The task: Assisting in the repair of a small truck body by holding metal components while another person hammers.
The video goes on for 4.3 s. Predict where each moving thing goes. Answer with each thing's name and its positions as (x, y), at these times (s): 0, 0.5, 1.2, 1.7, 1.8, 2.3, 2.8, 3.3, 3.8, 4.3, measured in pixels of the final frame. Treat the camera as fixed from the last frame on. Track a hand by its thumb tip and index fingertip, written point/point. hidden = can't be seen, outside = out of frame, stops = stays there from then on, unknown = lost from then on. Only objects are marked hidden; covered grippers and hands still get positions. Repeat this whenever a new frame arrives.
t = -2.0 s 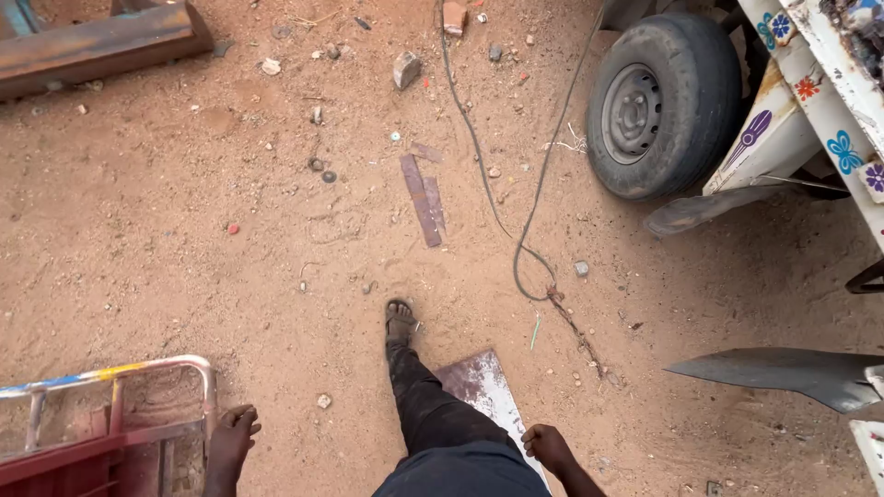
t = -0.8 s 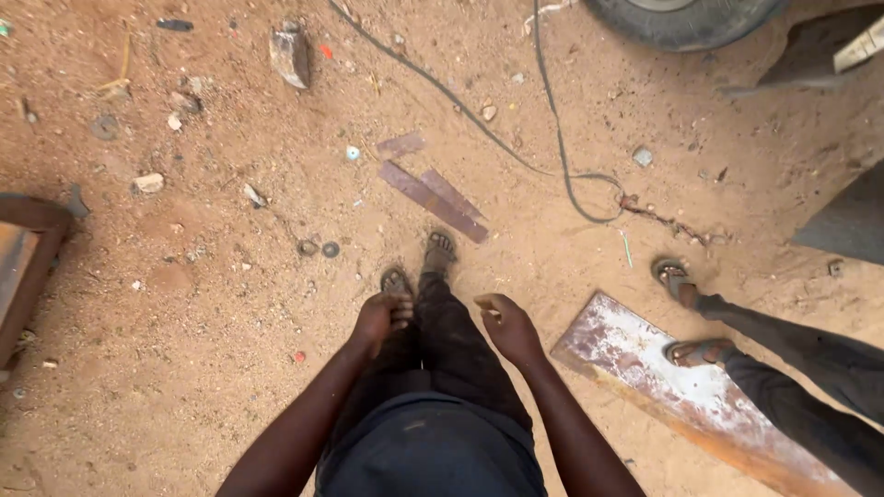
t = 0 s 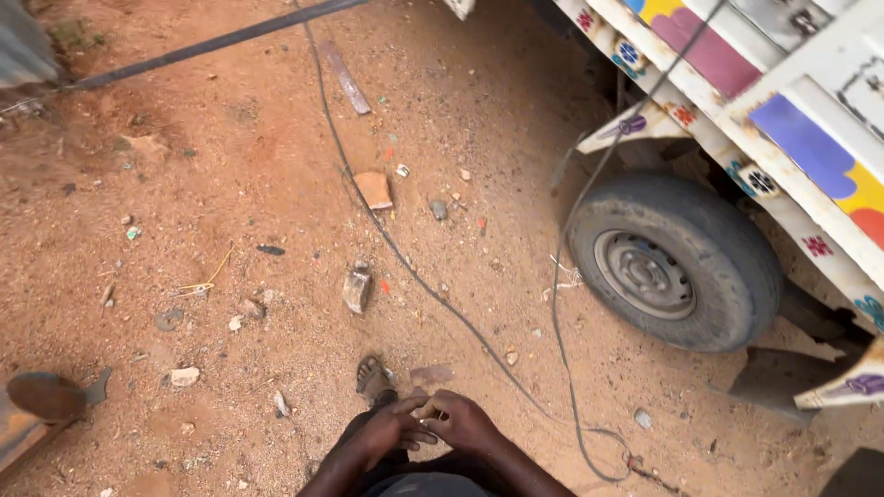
left hand: (419, 419)/(433, 404) (396, 249)/(401, 249) (344, 25)/(349, 22) outside outside outside outside outside outside outside
right hand: (426, 424)/(425, 417) (403, 251)/(407, 248) outside outside (434, 17)/(436, 31) (336, 220)/(332, 216) (355, 117)/(354, 125) (310, 220)/(305, 229) (295, 166)/(290, 178) (308, 165)/(303, 178)

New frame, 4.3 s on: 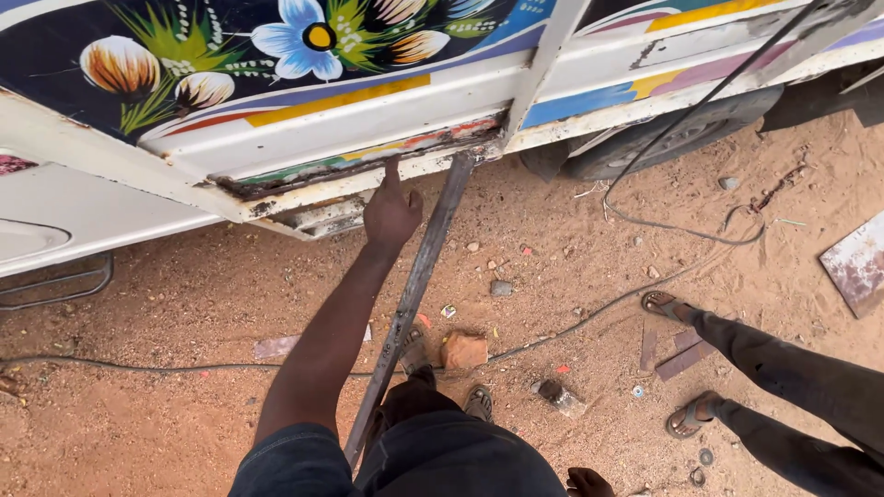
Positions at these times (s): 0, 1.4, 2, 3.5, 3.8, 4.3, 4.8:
left hand: (415, 193)/(391, 154) (358, 388)/(350, 388) (449, 437)/(457, 420) (381, 325)/(388, 320) (378, 343)/(380, 336) (395, 457)/(383, 428) (377, 480)/(370, 457)
right hand: (568, 466)/(568, 470) (577, 452)/(576, 456) (567, 445)/(561, 441) (443, 195)/(448, 189) (516, 322)/(517, 321) (569, 495)/(569, 496) outside

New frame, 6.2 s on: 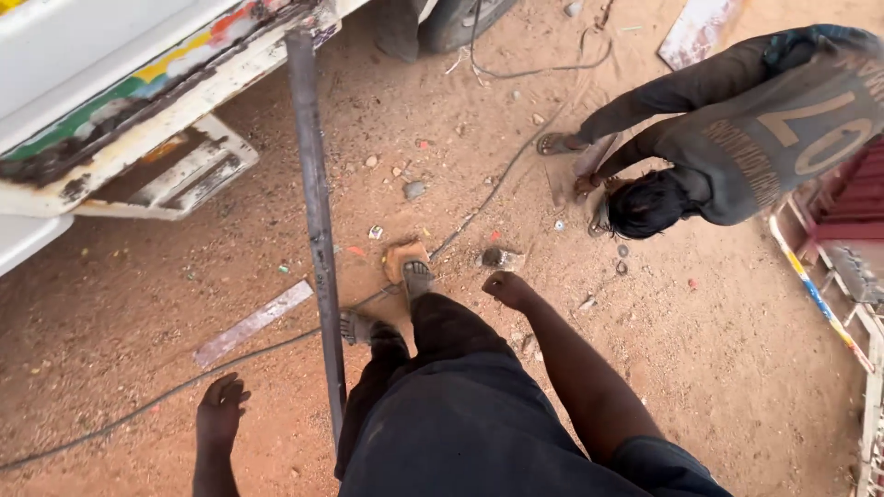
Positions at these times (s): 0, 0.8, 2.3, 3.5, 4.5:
long rusty metal strip with white paint patches: (597, 155) (597, 155) (684, 212) (243, 166) (187, 78)
left hand: (238, 383)/(237, 374) (273, 369)/(269, 364) (380, 223)/(376, 208) (103, 253)/(120, 242) (74, 171)/(74, 162)
right hand: (484, 285)/(485, 287) (602, 248)/(625, 280) (669, 200)/(661, 196) (366, 82)/(361, 79) outside

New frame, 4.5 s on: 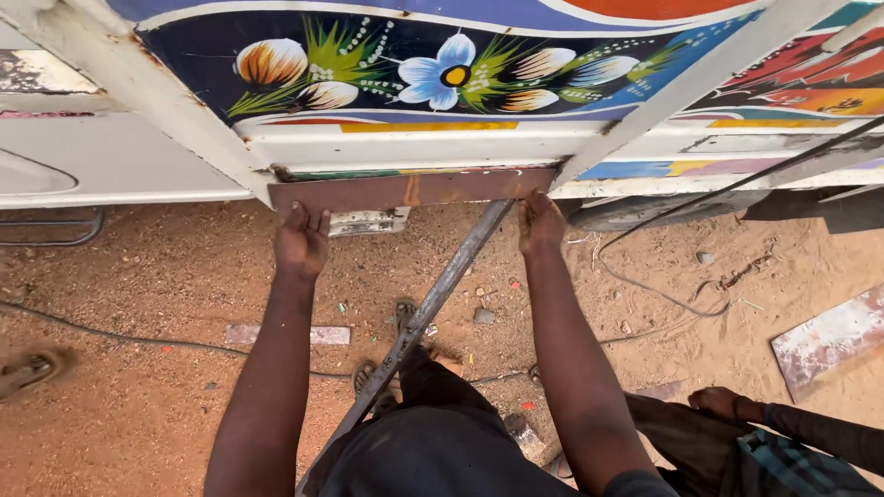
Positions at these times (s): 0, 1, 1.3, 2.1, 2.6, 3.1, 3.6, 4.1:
long rusty metal strip with white paint patches: (412, 189) (425, 192) (444, 196) (432, 183) (425, 184) (406, 185) (462, 255) (381, 288)
left hand: (299, 202)/(303, 195) (277, 194)/(295, 183) (311, 189)/(318, 183) (319, 182)/(308, 188) (316, 188)/(303, 190) (339, 176)/(335, 184) (404, 234)/(395, 234) (347, 290)/(349, 295)
right hand: (540, 192)/(537, 191) (562, 184)/(541, 191) (581, 190)/(571, 196) (565, 183)/(552, 186) (555, 175)/(546, 183) (546, 174)/(539, 180) (590, 285)/(566, 282) (620, 474)/(595, 461)

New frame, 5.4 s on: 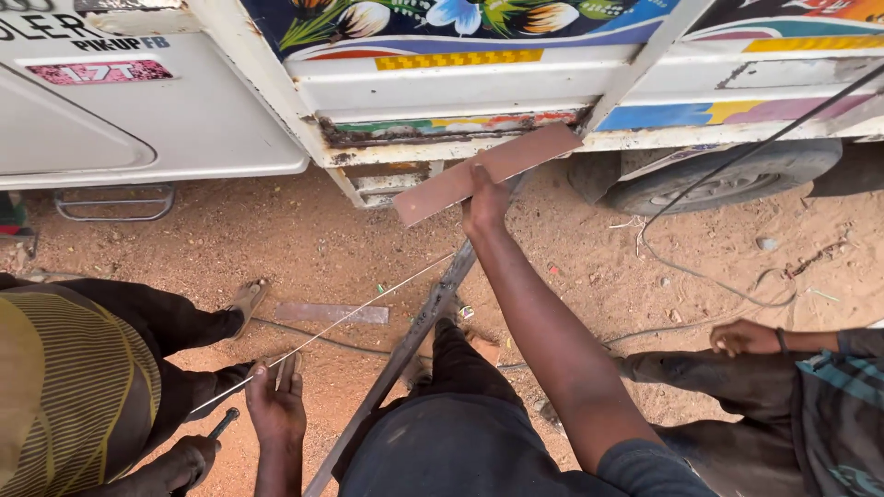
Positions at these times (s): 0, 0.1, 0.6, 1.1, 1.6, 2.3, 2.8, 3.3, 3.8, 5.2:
long rusty metal strip with white paint patches: (325, 331) (326, 335) (372, 298) (473, 297) (481, 290) (457, 283) (444, 310) (422, 340) (408, 369) (398, 440)
shorter reddish-brown metal strip: (486, 174) (492, 186) (521, 297) (490, 327) (502, 290) (484, 282) (477, 305) (458, 335) (439, 352) (424, 411)
left hand: (261, 369)/(263, 361) (262, 373)/(264, 366) (324, 290)/(335, 265) (453, 256)/(465, 253) (489, 277)/(489, 267) (459, 265)/(460, 258) (440, 281)/(441, 274) (420, 320)/(420, 309) (398, 349)/(397, 335) (394, 423)/(388, 407)
right hand: (477, 166)/(480, 158) (485, 180)/(486, 164) (520, 310)/(516, 298) (504, 327)/(516, 312) (517, 293)/(519, 288) (503, 319)/(521, 276) (498, 330)/(509, 295) (485, 367)/(495, 330) (478, 379)/(476, 365) (468, 493)/(472, 424)

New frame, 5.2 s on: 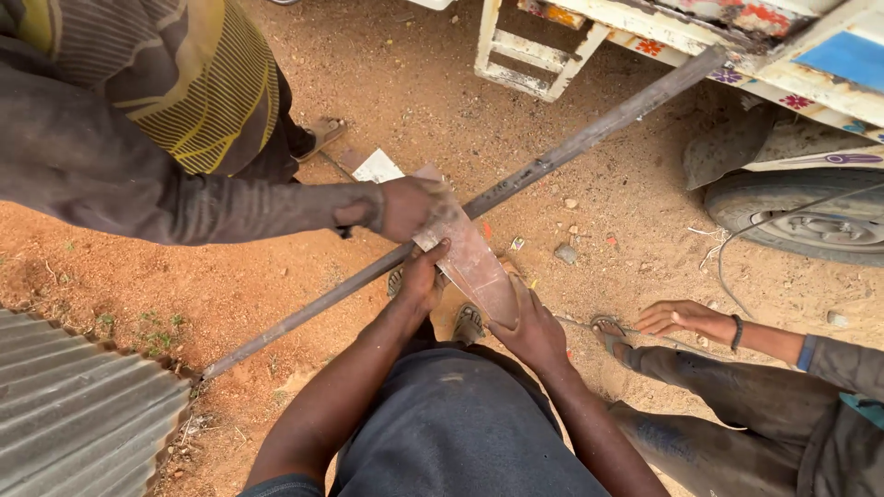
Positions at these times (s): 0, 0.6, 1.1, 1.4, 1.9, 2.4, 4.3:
long rusty metal strip with white paint patches: (445, 257) (407, 209) (430, 214) (467, 226) (517, 172) (534, 145) hidden
shorter reddish-brown metal strip: (470, 255) (437, 230) (460, 224) (509, 237) (566, 187) (618, 182) outside
left hand: (447, 242)/(446, 228) (419, 221)/(428, 216) (432, 213)/(442, 214) (466, 215)/(475, 206) (513, 176)/(514, 173) (533, 152)/(535, 152) unknown
right hand: (488, 326)/(518, 273) (453, 300)/(486, 255) (466, 297)/(499, 258) (522, 294)/(542, 270) (581, 226)/(577, 209) (664, 235)/(647, 215) outside

